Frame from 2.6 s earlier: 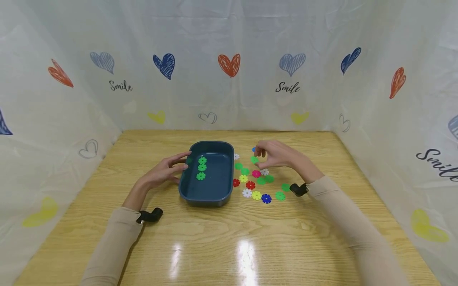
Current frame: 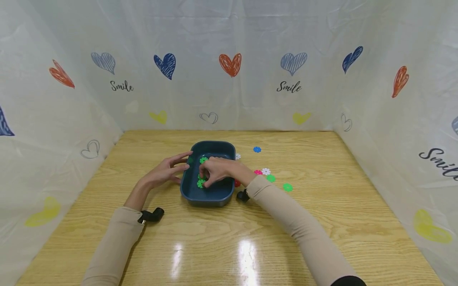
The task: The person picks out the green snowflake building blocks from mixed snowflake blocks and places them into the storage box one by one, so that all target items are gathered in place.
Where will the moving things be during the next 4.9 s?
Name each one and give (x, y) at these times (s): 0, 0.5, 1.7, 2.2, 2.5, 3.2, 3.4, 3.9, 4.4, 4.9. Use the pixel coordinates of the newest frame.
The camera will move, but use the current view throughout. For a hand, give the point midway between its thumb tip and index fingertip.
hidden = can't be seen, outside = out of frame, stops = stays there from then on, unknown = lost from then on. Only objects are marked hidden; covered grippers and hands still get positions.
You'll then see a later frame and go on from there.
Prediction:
green snowflake block: (270, 178) (270, 178) (270, 178) (270, 178) (271, 178) (272, 178) (272, 178) (272, 176) (262, 167) (240, 162)
right hand: (200, 184) (218, 159) (270, 181) (270, 181) (271, 181) (272, 181) (272, 181) (272, 178) (262, 169) (241, 163)

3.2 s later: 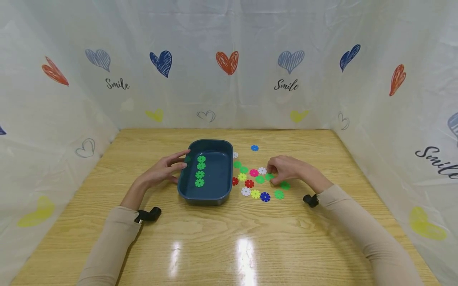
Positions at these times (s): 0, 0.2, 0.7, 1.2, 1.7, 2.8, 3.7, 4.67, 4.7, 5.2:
green snowflake block: (270, 177) (270, 177) (269, 175) (259, 166) (238, 161) (203, 182) (196, 191) stops
right hand: (269, 179) (269, 179) (269, 177) (259, 168) (238, 162) (201, 182) (195, 193) (208, 172) (209, 171) (248, 164)

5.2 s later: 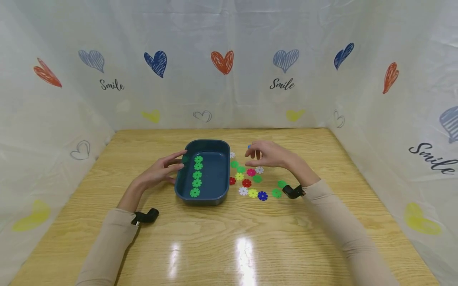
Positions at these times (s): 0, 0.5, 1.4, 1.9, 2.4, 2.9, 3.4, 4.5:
green snowflake block: (282, 184) (282, 184) (282, 184) (282, 184) (282, 183) (282, 184) (283, 184) (268, 166)
right hand: (244, 163) (275, 172) (282, 184) (281, 186) (282, 186) (282, 186) (282, 186) (268, 168)

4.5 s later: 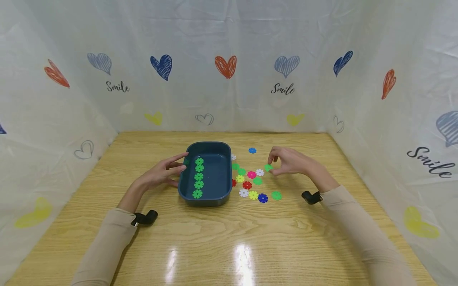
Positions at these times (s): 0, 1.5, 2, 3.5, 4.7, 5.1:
green snowflake block: (268, 168) (216, 156) (211, 158) stops
right hand: (269, 170) (216, 157) (210, 159) (208, 162) (251, 167) (260, 177)

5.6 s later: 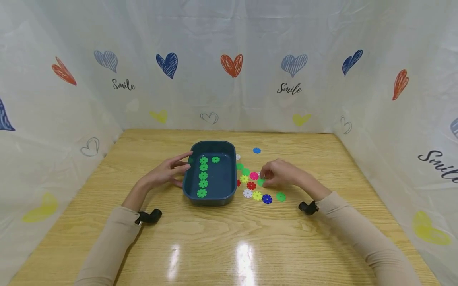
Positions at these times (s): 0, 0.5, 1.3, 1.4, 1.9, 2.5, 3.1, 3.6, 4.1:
green snowflake block: (261, 183) (262, 181) (265, 180) (264, 179) (258, 170) (243, 152) (226, 153) (216, 157) (214, 162)
right hand: (261, 184) (262, 183) (263, 178) (263, 177) (257, 167) (240, 149) (223, 150) (213, 153) (211, 159)

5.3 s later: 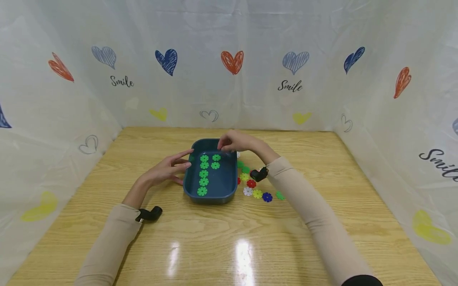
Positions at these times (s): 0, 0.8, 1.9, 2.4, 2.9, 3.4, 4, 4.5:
green snowflake block: (280, 195) (280, 195) (280, 195) (281, 193) (283, 193) (283, 192) (276, 178) (263, 166)
right hand: (218, 150) (263, 170) (279, 197) (279, 197) (280, 192) (280, 189) (274, 175) (260, 162)

